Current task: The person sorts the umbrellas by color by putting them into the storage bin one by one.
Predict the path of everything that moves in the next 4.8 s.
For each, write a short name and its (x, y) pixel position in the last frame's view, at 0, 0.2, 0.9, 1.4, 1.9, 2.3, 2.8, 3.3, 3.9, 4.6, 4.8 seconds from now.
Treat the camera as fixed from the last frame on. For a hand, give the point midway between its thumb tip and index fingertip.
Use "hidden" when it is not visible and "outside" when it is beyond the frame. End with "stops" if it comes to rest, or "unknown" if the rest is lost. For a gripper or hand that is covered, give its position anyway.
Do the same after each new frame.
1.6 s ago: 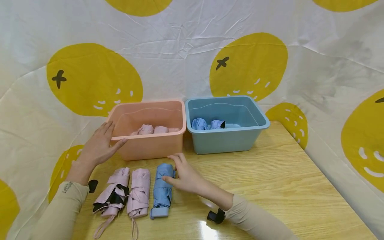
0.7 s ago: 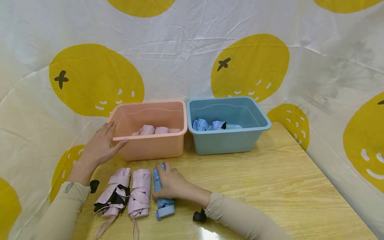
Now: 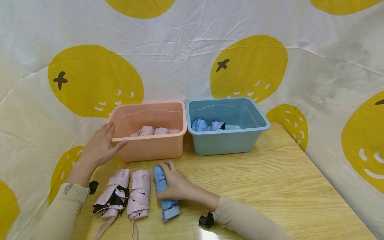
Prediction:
blue folded umbrella: (165, 192) (165, 191) (178, 170) (203, 141) (231, 113) (237, 105) (231, 114) (228, 121) (226, 124) stops
right hand: (155, 180) (156, 179) (172, 158) (202, 130) (234, 102) (241, 92) (227, 104) (225, 117) (227, 123) (227, 118) (226, 114)

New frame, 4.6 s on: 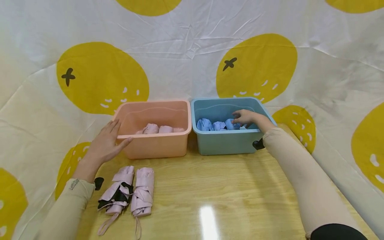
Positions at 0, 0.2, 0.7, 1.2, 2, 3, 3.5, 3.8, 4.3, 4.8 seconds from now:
pink folded umbrella: (143, 191) (143, 191) (143, 191) (143, 191) (143, 191) (141, 191) (147, 188) (148, 179) (148, 150) (150, 110)
right hand: (232, 118) (232, 114) (226, 111) (200, 136) (149, 174) (135, 182) (141, 178) (143, 169) (147, 140) (151, 99)

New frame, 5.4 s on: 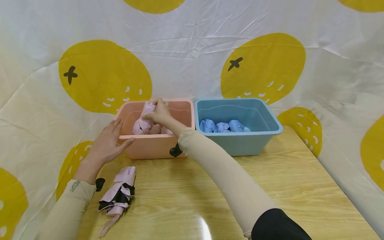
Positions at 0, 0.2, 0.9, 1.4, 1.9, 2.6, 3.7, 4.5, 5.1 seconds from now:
pink folded umbrella: (146, 119) (144, 121) (139, 127) (139, 130) stops
pink and black folded umbrella: (120, 191) (120, 191) (120, 191) (120, 191) (120, 191) (120, 191) (120, 191) (124, 191) (134, 176)
left hand: (126, 129) (125, 129) (125, 129) (125, 129) (126, 129) (125, 130) (117, 164) (130, 176) (134, 159)
right hand: (146, 111) (145, 113) (138, 122) (137, 124) (137, 116) (228, 114) (275, 121) unknown

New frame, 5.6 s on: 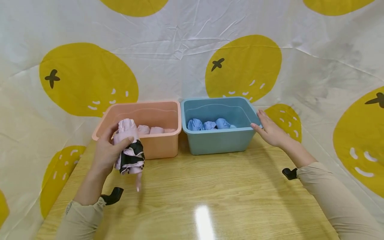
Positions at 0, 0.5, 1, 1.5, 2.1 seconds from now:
pink and black folded umbrella: (129, 147) (145, 114) (161, 116) (169, 120) (170, 124)
left hand: (127, 129) (138, 98) (156, 102) (169, 113) (173, 122)

